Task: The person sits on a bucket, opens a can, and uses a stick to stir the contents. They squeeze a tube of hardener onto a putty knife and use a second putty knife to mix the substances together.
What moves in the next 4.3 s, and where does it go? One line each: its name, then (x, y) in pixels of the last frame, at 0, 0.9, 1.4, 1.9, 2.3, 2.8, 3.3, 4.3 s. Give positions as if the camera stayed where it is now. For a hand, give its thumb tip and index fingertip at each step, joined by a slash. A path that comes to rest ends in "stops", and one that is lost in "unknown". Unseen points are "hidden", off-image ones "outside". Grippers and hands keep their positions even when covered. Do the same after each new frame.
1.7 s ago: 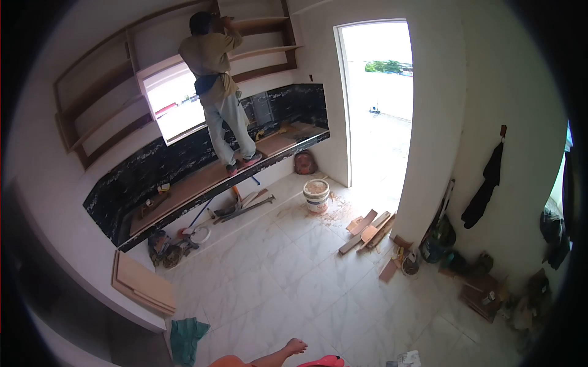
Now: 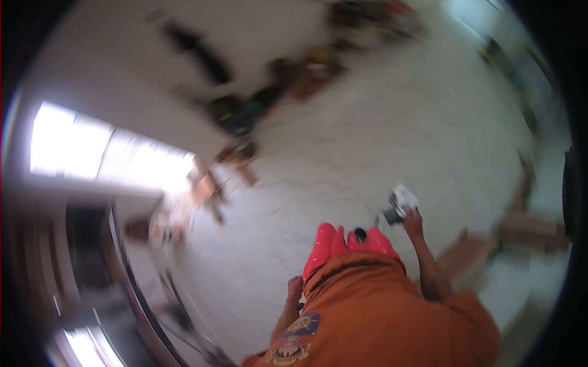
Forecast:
wide putty knife crusted with white filler: (404, 197) (351, 283) (343, 286) (379, 274) (405, 242) (372, 316) (427, 118) (320, 23)
gray metal putty knife: (392, 216) (342, 272) (334, 274) (366, 269) (388, 245) (406, 182) (414, 126) (315, 31)
left hand: (303, 275)/(304, 275) (340, 141)/(339, 144) (334, 136)/(333, 139) (270, 164)/(271, 166) (275, 210)/(277, 208) (329, 136)/(326, 139) (310, 111)/(310, 115) (276, 84)/(277, 87)
right hand: (406, 213)/(406, 211) (347, 280)/(344, 281) (341, 288)/(338, 286) (378, 278)/(374, 277) (399, 256)/(396, 256) (374, 319)/(370, 318) (428, 124)/(426, 132) (324, 24)/(326, 30)

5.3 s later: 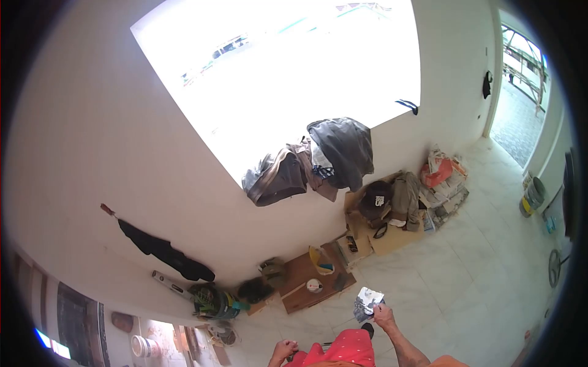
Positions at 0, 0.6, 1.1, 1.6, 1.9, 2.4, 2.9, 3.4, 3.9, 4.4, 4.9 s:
wide putty knife crusted with white filler: (370, 299) (338, 309) (335, 312) (329, 314) (325, 315) (325, 316) (326, 324) (324, 326) (320, 324) (313, 319) (286, 311)
gray metal putty knife: (362, 314) (328, 324) (326, 325) (324, 323) (321, 323) (318, 326) (320, 336) (319, 338) (315, 335) (308, 334) (305, 327)
left hand: (294, 342)/(296, 344) (279, 341)/(282, 343) (294, 348)/(297, 350) (313, 339)/(315, 341) (311, 332)/(312, 333) (311, 336)/(311, 333) (316, 344)/(314, 342) (316, 345)/(316, 343) (315, 341)/(314, 343) (297, 323)/(302, 322) (276, 310)/(276, 310)
right hand: (373, 307)/(373, 311) (342, 315)/(342, 321) (339, 317)/(340, 323) (332, 317)/(334, 321) (329, 316)/(331, 320) (327, 318)/(327, 321) (327, 326)/(328, 327) (328, 328)/(327, 330) (324, 326)/(324, 329) (321, 326)/(320, 328) (314, 325)/(313, 326)

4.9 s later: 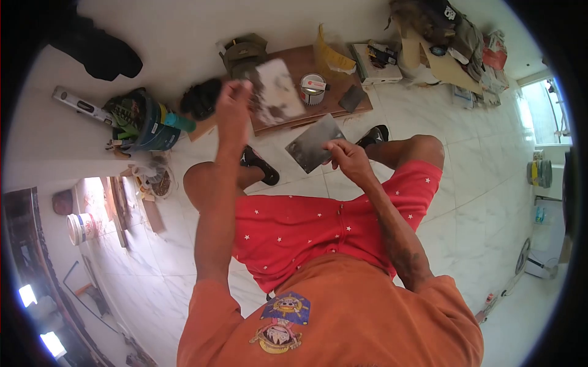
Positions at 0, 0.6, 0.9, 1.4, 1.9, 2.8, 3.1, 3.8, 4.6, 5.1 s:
wide putty knife crusted with white filler: (274, 92) (219, 66) (217, 65) (221, 63) (227, 60) (249, 53) (254, 50) (244, 53) stops
gray metal putty knife: (315, 143) (277, 126) (262, 111) (269, 97) (279, 108) (267, 102) stops
small white and red hardener tube: (314, 84) (314, 84) (314, 84) (314, 84) (314, 84) (310, 84) (327, 76) (326, 103) (306, 101) (306, 101)
left hand: (247, 84)/(247, 86) (180, 63)/(189, 59) (181, 56)/(189, 51) (187, 49)/(194, 45) (194, 47)/(200, 42) (210, 35)/(218, 33) (214, 34)/(221, 33) (213, 36)/(219, 33) (207, 38)/(215, 37) (207, 38)/(217, 37)
right hand: (330, 146)/(325, 148) (295, 129)/(291, 129) (280, 114)/(276, 114) (283, 102)/(279, 101) (294, 114)/(291, 113) (317, 85)/(315, 82) (329, 83)/(335, 82) (330, 105)/(336, 102) (307, 92)/(310, 90) (308, 90)/(309, 80)

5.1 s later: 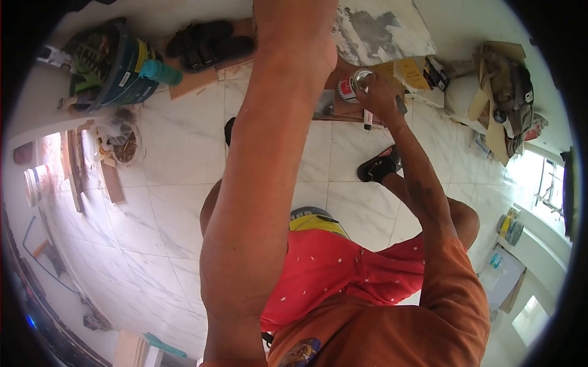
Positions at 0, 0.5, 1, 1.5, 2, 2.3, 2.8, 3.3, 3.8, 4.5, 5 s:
wide putty knife crusted with white filler: (381, 30) (382, 29) (384, 29) (389, 33) (392, 33) (391, 30) (394, 29) (397, 29) (389, 27) (390, 26) (377, 17)
round metal can lid: (363, 80) (360, 81) (359, 82) (359, 85) (359, 85) (359, 87) (360, 86) (360, 89) (361, 91) hidden hidden
small can with red and white label: (355, 86) (353, 87) (355, 86) (358, 88) (357, 89) (359, 90) (362, 89) (363, 91) (365, 93) (365, 95) (365, 88)
right hand: (360, 91)/(367, 79) (363, 97)/(362, 67) (365, 96)/(359, 61) (363, 98)/(360, 63) (362, 98)/(364, 73) (363, 96)/(361, 66) (363, 96)/(370, 68) (370, 104)/(369, 70) (377, 103)/(367, 66) (375, 100)/(367, 70) (377, 80)/(379, 81)

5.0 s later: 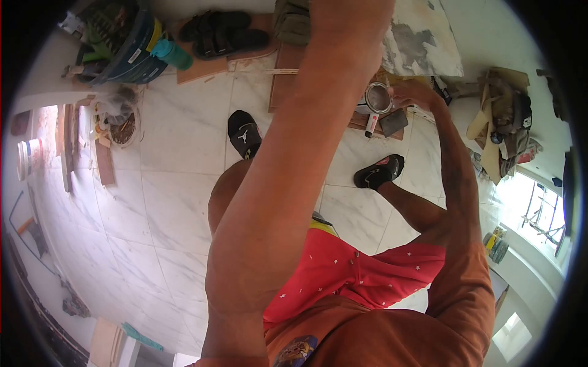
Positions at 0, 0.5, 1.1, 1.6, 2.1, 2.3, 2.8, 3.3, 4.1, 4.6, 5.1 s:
wide putty knife crusted with white filler: (421, 40) (401, 41) (386, 34) (370, 28) (365, 28) (354, 33) (336, 32) (351, 34) (355, 30) (337, 17) (358, 7)
round metal can lid: hidden (388, 111) (350, 73) (332, 61) (295, 74) (283, 79) (270, 97) (275, 97) (282, 97) stops
thin wooden stirring stick: (287, 72) (287, 72) (287, 72) hidden hidden hidden hidden hidden hidden hidden (424, 89)
right hand: (390, 92)/(389, 93) (347, 105)/(329, 104) (302, 82)/(291, 88) (300, 77)/(302, 74) (279, 93)/(284, 84) (261, 102)/(271, 87) (256, 114)/(256, 113) (257, 108)/(255, 108) (289, 105)/(286, 107) (293, 72)/(295, 67) (356, 56)/(355, 46)

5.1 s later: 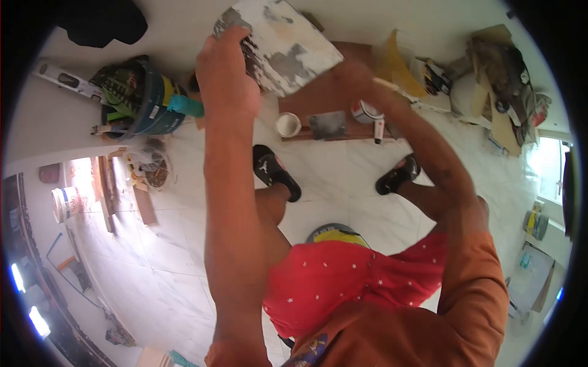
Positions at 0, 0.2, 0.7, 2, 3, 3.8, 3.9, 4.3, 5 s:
wide putty knife crusted with white filler: (283, 46) (305, 53) (351, 53) (359, 58) (369, 62) (370, 102) (371, 104) (381, 102) (415, 72)
thin wooden stirring stick: (386, 84) (408, 89) (418, 111) (404, 119) (420, 123) (446, 128) (450, 128) (455, 130) (488, 108)
left hand: (243, 29)/(243, 24) (270, 26)/(265, 22) (331, 24)/(322, 20) (336, 24)/(330, 23) (358, 42)/(354, 32) (363, 85)/(364, 82) (365, 88)/(365, 86) (372, 85)/(371, 81) (400, 47)/(403, 45)
right hand: (332, 73)/(328, 64) (412, 90)/(411, 86) (417, 110)/(415, 107) (410, 118)/(411, 124) (430, 127)/(426, 132) (455, 135)/(447, 138) (460, 137)/(452, 139) (469, 141)/(459, 138) (500, 144)/(502, 130)

